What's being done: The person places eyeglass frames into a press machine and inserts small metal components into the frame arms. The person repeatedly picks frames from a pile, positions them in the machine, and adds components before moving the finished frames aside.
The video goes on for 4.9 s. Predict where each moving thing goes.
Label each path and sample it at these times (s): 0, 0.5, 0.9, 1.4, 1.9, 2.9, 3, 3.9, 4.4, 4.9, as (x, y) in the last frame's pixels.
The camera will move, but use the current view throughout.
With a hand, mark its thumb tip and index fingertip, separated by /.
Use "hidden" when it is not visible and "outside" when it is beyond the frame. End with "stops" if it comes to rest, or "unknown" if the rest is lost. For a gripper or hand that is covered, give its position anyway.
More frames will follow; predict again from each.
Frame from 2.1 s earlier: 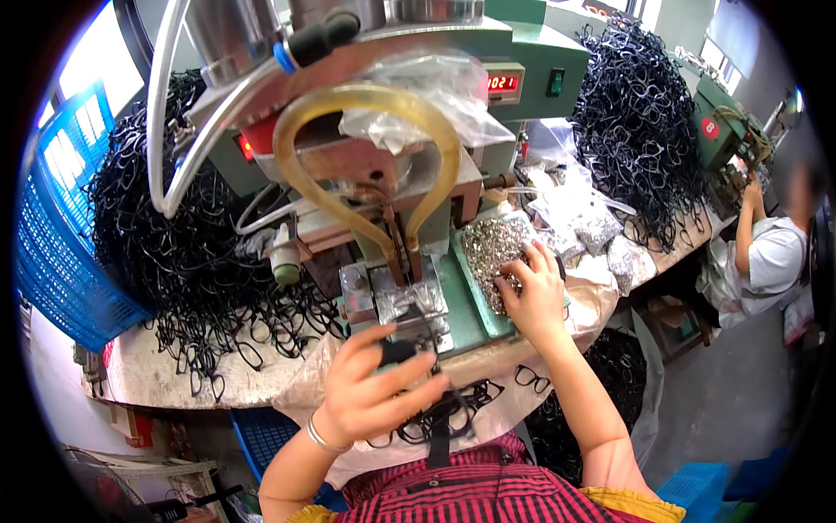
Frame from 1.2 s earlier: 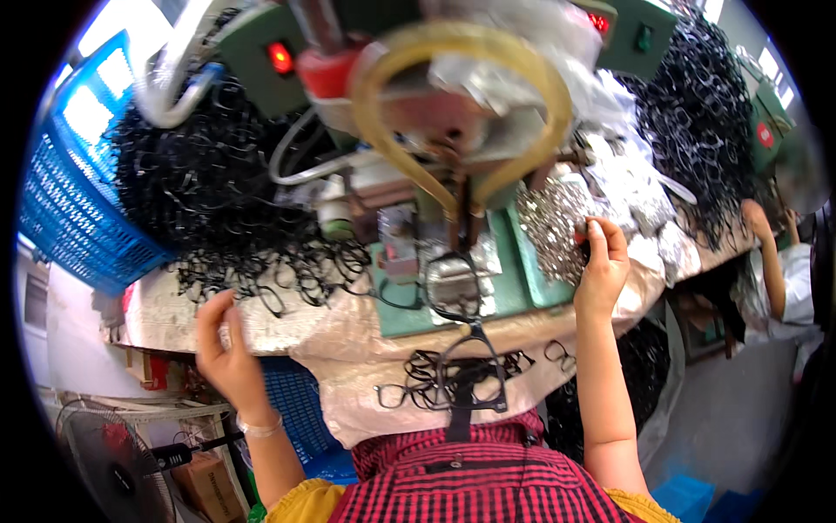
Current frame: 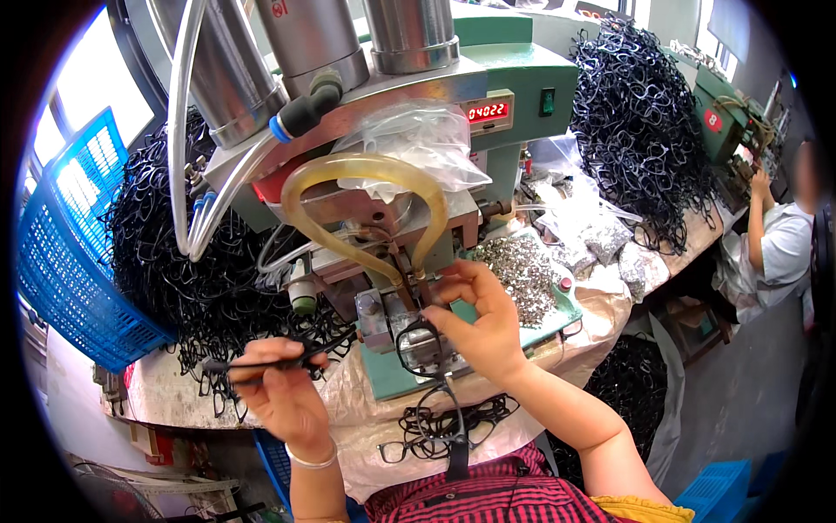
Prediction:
black eyeglass frame: (283, 361) (440, 376) (440, 382) (431, 375) (431, 375) hidden hidden hidden hidden hidden
black eyeglass frame: hidden hidden hidden hidden hidden hidden hidden (249, 343) (366, 371) (434, 376)
left hand: (274, 358)/(273, 353) (436, 394)/(437, 384) (437, 392)/(434, 379) (481, 464)/(476, 466) (478, 465)/(476, 457) (373, 444)/(369, 432) (338, 407)/(333, 396) (236, 338)/(249, 341) (369, 391)/(368, 381) (439, 397)/(448, 380)
right hand: (433, 311)/(446, 269) (498, 294)/(501, 278) (527, 285)/(531, 281) (526, 280)/(530, 276) (531, 292)/(534, 289) (521, 287)/(523, 280) (521, 289)/(523, 282) (427, 317)/(440, 279) (442, 334)/(450, 293) (525, 285)/(532, 283)

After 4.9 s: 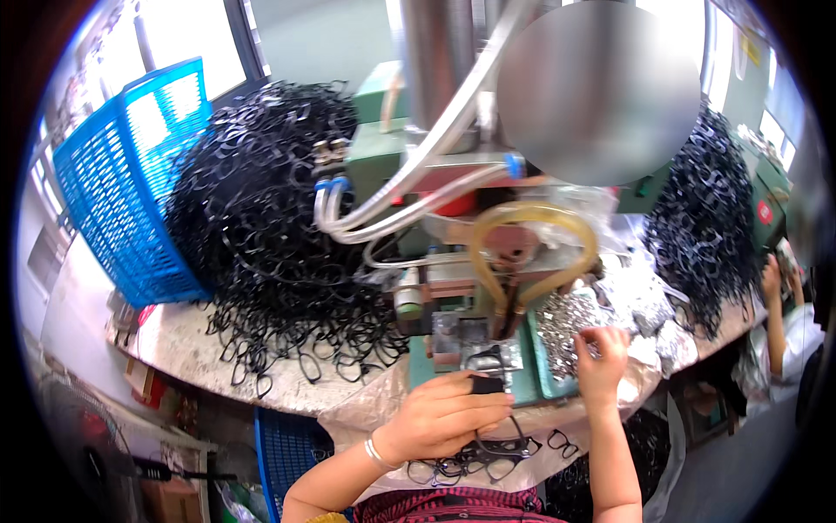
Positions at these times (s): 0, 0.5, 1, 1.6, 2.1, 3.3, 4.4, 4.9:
black eyeglass frame: hidden hidden hidden hidden (382, 310) (339, 361) (508, 411) (493, 407)
left hand: (492, 423)/(507, 409) (433, 388)/(423, 370) (351, 348)/(345, 338) (306, 355)/(311, 341) (409, 328)/(411, 311) (321, 365)/(337, 354) (501, 420)/(507, 408) (465, 434)/(464, 413)
right hand: (579, 341)/(586, 340) (588, 344)/(587, 339) (568, 346)/(569, 340) (524, 344)/(534, 324) (498, 345)/(516, 307) (527, 350)/(530, 339) (610, 329)/(621, 312) (571, 351)/(578, 343)

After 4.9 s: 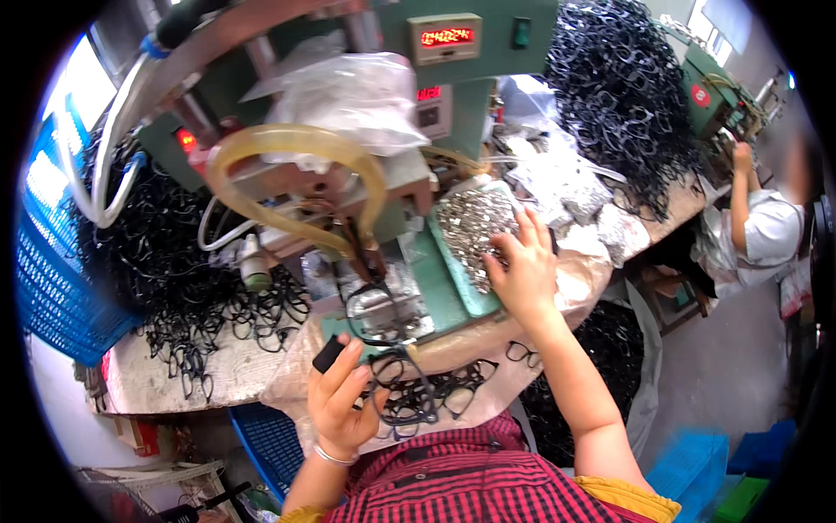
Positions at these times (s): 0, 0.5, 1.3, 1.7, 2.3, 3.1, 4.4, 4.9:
black eyeglass frame: hidden hidden hidden (217, 286) (236, 328) (252, 358) stops
strip of whitish tape: hidden hidden hidden hidden (417, 340) (394, 369) (403, 386) (407, 380)
left hand: (384, 384)/(367, 364) (205, 344)/(207, 342) (242, 326)/(241, 328) (223, 298)/(218, 280) (254, 317)/(230, 305) (382, 427)/(381, 417) (402, 396)/(417, 410) (392, 393)/(411, 413)
right hand: (492, 257)/(498, 246) (493, 222)/(490, 217) (404, 266)/(408, 253) (381, 280)/(394, 244) (439, 377)/(419, 382) (449, 413)/(442, 404) (455, 409)/(433, 384) (445, 425)/(423, 435)

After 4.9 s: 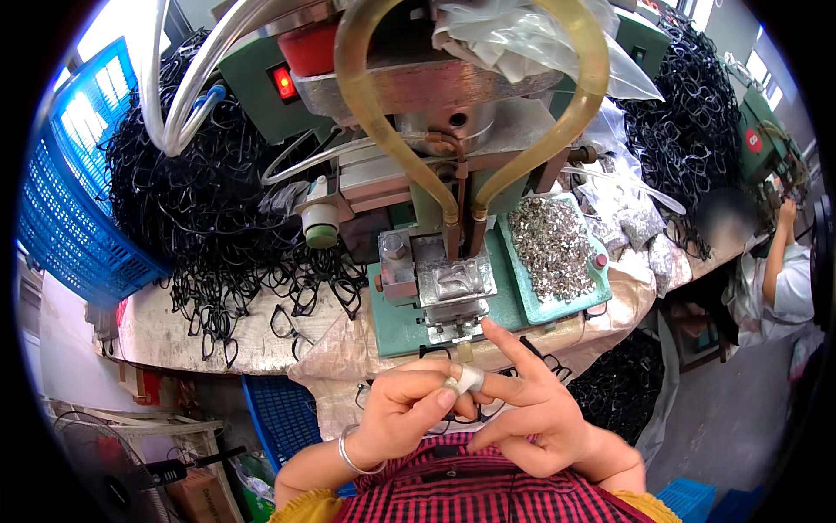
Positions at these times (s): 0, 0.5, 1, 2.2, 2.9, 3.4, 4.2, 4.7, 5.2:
strip of whitish tape: (468, 379) (509, 339) (470, 408) (459, 475) (475, 397) (470, 399) (490, 409) (498, 442) (469, 398)
left hand: (453, 392)/(463, 413) (422, 441)/(453, 458) (458, 388)/(471, 395) (436, 442)/(485, 427) (467, 410)/(464, 400) (460, 418)/(460, 408) (397, 376)/(486, 428) (426, 410)/(486, 428) (453, 374)/(489, 352)
right hand: (497, 429)/(476, 438) (529, 431)/(522, 405) (495, 466)/(503, 452) (472, 472)/(471, 464) (590, 465)/(490, 371) (553, 432)/(483, 394) (681, 391)/(521, 373) (624, 384)/(509, 358) (534, 419)/(486, 354)

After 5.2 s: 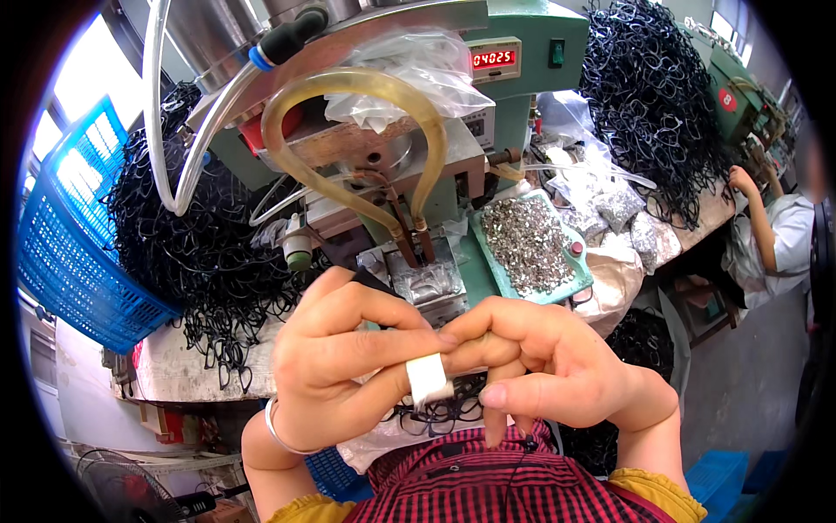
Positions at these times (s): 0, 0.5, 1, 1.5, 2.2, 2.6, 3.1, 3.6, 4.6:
strip of whitish tape: (428, 379) (434, 315) (439, 384) (476, 346) (426, 355) (428, 338) (426, 376) (430, 415) (453, 396)
left hand: (416, 362)/(437, 338) (445, 340)/(434, 330) (437, 325)/(422, 316) (409, 349)/(454, 349) (382, 406)/(419, 393) (370, 386)/(384, 389) (422, 392)/(428, 376) (394, 468)/(317, 365) (447, 401)/(450, 381)
right hand: (485, 393)/(442, 342) (492, 393)/(461, 339) (523, 403)/(445, 358) (594, 306)/(473, 311) (567, 311)/(480, 302) (557, 347)/(480, 297) (486, 406)/(449, 391) (493, 390)/(451, 374) (499, 417)/(467, 405)

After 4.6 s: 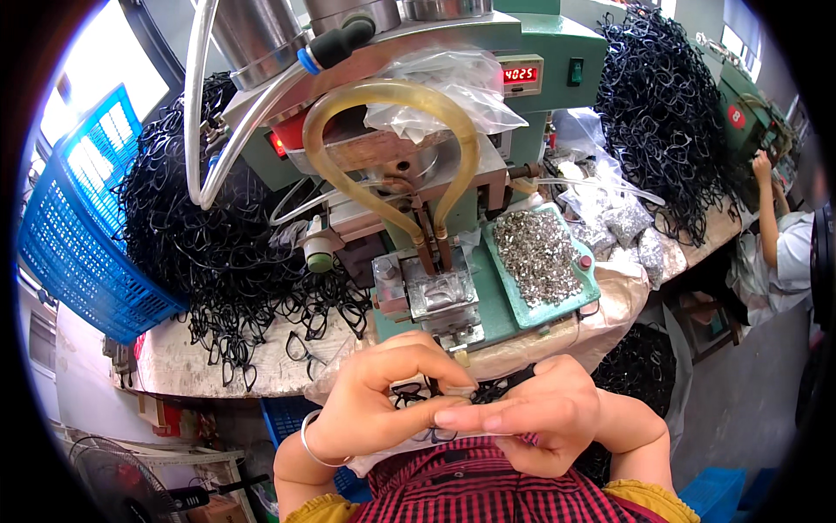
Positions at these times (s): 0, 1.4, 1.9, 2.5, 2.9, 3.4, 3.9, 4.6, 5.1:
strip of whitish tape: (464, 400) (471, 431) (453, 369) (468, 377) (485, 378) (474, 359) (495, 314) (473, 298) (473, 317)
left hand: (458, 405)/(461, 386) (438, 397)/(471, 414) (435, 376)/(442, 363) (476, 356)/(460, 369) (406, 331)/(394, 324) (465, 366)/(424, 339) (473, 347)/(465, 350) (429, 328)/(474, 338) (408, 339)/(444, 333)
right hand: (507, 423)/(480, 409) (556, 398)/(477, 368) (521, 415)/(466, 367) (515, 423)/(484, 374) (519, 397)/(488, 336) (530, 387)/(488, 320) (512, 318)/(490, 287) (500, 299)/(487, 270) (497, 312)/(473, 280)

